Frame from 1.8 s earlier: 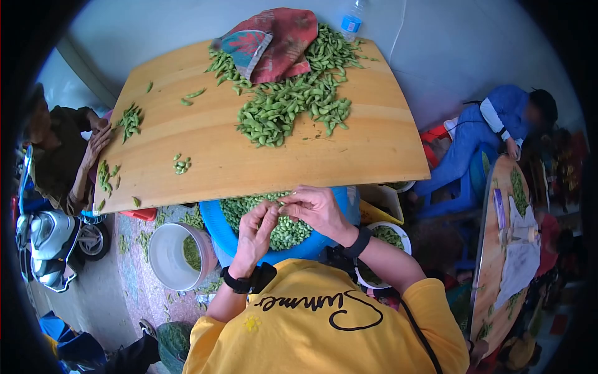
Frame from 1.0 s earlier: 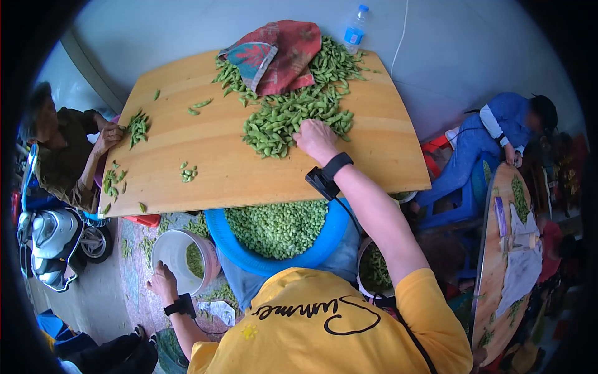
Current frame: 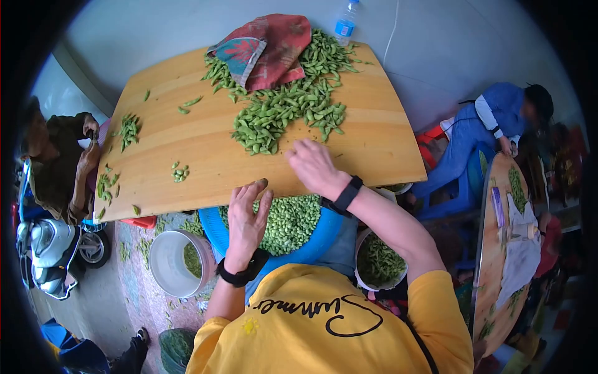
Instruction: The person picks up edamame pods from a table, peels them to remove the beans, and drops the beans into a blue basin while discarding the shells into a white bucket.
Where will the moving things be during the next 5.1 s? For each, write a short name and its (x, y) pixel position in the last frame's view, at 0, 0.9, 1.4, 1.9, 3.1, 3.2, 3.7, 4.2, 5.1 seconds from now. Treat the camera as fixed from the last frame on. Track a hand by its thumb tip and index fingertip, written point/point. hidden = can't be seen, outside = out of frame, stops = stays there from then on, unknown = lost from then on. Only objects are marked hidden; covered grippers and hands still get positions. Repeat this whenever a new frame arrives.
green edamame pod: (288, 153) (286, 201) (291, 195) (291, 202) (293, 208) (291, 212) (290, 221) (271, 220) hidden
left hand: (269, 195)/(263, 186) (276, 192)/(292, 190) (249, 200)/(262, 201) (284, 203)/(289, 214) (293, 213)/(295, 203) (285, 210)/(295, 207) (282, 216)/(289, 219) (263, 206)/(271, 201) (256, 205)/(262, 201)
right hand: (298, 163)/(295, 158) (291, 209)/(296, 217) (299, 198)/(295, 200) (300, 207)/(300, 204) (298, 214)/(302, 213) (297, 220)/(298, 218) (296, 229)/(295, 221) (289, 225)/(288, 220) (300, 124)/(300, 119)

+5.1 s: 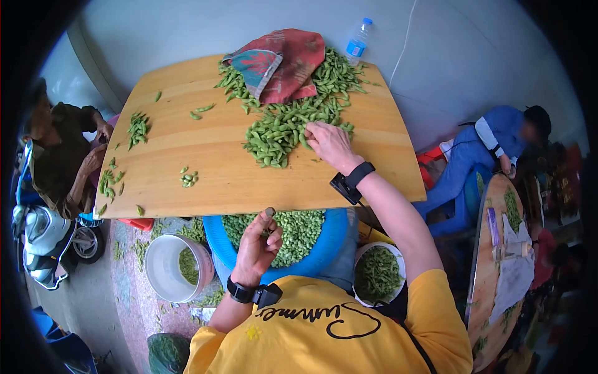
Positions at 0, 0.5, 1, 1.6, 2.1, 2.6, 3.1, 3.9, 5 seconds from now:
green edamame pod: (305, 138) (309, 145) (306, 171) (302, 211) (304, 217) (305, 223) (304, 232) hidden hidden
green edamame pod: hidden hidden hidden hidden hidden hidden hidden (312, 202) (300, 217)
right hand: (312, 141)/(311, 136) (312, 151)/(312, 148) (308, 170)/(307, 171) (315, 214)/(312, 206) (312, 221)/(315, 213) (312, 224)/(314, 222) (316, 228)/(312, 231) (317, 203)/(318, 199) (310, 222)/(308, 215)

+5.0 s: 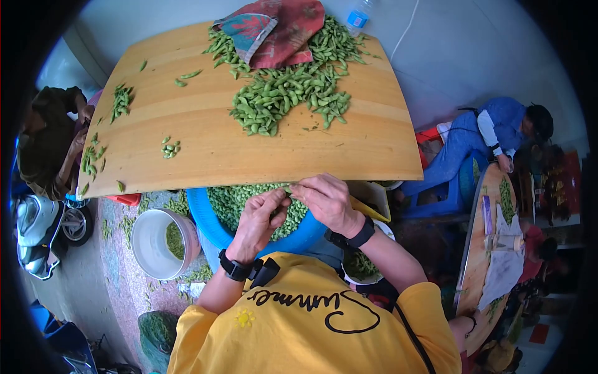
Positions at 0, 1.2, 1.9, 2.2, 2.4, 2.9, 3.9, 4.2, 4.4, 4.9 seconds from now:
green edamame pod: (288, 190) (289, 198) (283, 204) (283, 208) (284, 208) hidden hidden hidden hidden hidden
left hand: (280, 192)/(287, 203) (282, 201)/(291, 200) (276, 199)/(288, 201) (275, 200)/(281, 213) (277, 202)/(281, 214) (263, 192)/(267, 204) (258, 191)/(268, 195) (262, 193)/(270, 197) (242, 193)/(252, 194) (163, 214)/(169, 208)
right hand: (299, 196)/(297, 189) (294, 201)/(298, 199) (291, 210)/(290, 203) (291, 211)/(291, 200) (287, 215)/(285, 202) (286, 225)/(281, 221) (309, 132)/(306, 128) (320, 136)/(319, 131) (305, 215)/(302, 216) (293, 222)/(294, 215)

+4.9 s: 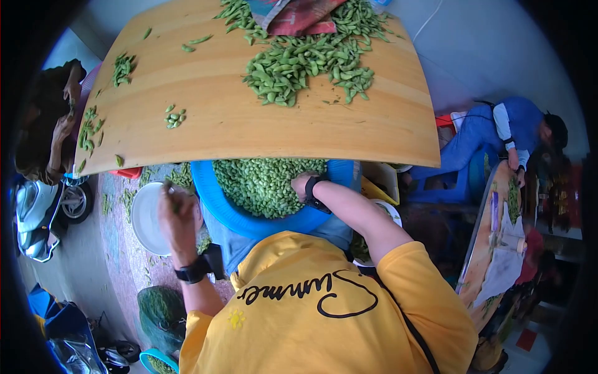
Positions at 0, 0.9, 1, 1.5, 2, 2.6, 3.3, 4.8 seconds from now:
green edamame pod: hidden (320, 138) (318, 137) (302, 132) (322, 166) (323, 155) (321, 180) (312, 176)
left hand: (165, 191)/(172, 183) (203, 173)/(195, 161) (214, 169)/(206, 157) (292, 137)/(295, 122) (322, 164)/(328, 153) (293, 154)/(302, 144) (318, 176)/(321, 173) (303, 170)/(304, 184)
right hand: (302, 198)/(304, 192) (326, 139)/(327, 136) (320, 144)/(320, 142) (311, 139)/(305, 138) (319, 183)/(328, 191) (338, 155)/(324, 153) (329, 182)/(326, 184) (324, 173)/(336, 170)

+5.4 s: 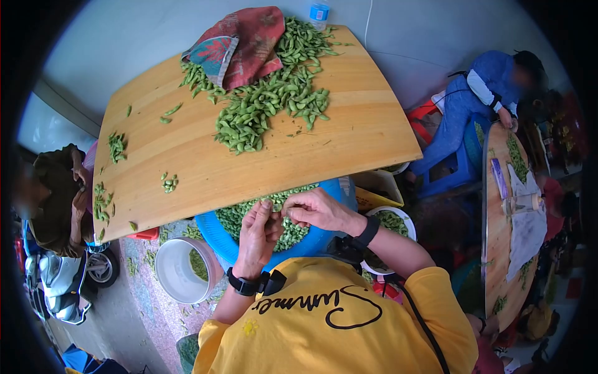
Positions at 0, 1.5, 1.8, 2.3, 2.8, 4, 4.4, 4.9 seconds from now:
green edamame pod: hidden hidden hidden hidden (295, 148) (273, 186) (281, 198) (277, 206)
left hand: (266, 203)/(272, 212) (185, 243)/(186, 243) (165, 269)/(164, 271) (165, 267)/(157, 267) (183, 236)/(177, 228) (266, 193)/(264, 194) (276, 206)/(264, 213) (272, 209)/(262, 222)
right hand: (289, 210)/(289, 215) (290, 167)/(287, 152) (268, 88)/(267, 79) (288, 132)/(280, 126) (299, 154)/(296, 150) (282, 184)/(288, 184) (293, 208)/(290, 208) (285, 211)/(285, 204)

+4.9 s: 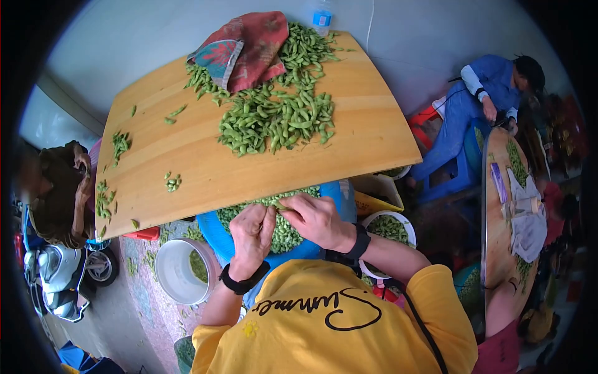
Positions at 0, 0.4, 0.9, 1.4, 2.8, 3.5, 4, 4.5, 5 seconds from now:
green edamame pod: (278, 206) (282, 216) (294, 231) (295, 222) (289, 232) (285, 222) (281, 221) stops
left hand: (273, 208)/(263, 221) (279, 214)/(279, 228) (284, 223)/(289, 233) (288, 230)/(286, 236) (287, 224)/(291, 236) (279, 217)/(283, 230) (278, 222)/(288, 226) (282, 219)/(287, 226) (270, 212)/(277, 221)
right hand: (286, 211)/(286, 204) (291, 218)/(289, 212) (295, 237)/(298, 226) (293, 205)/(290, 211) (292, 240)/(298, 228) (292, 227)/(289, 219) (288, 217)/(292, 215) (289, 225)/(298, 222) (284, 219)/(300, 214)

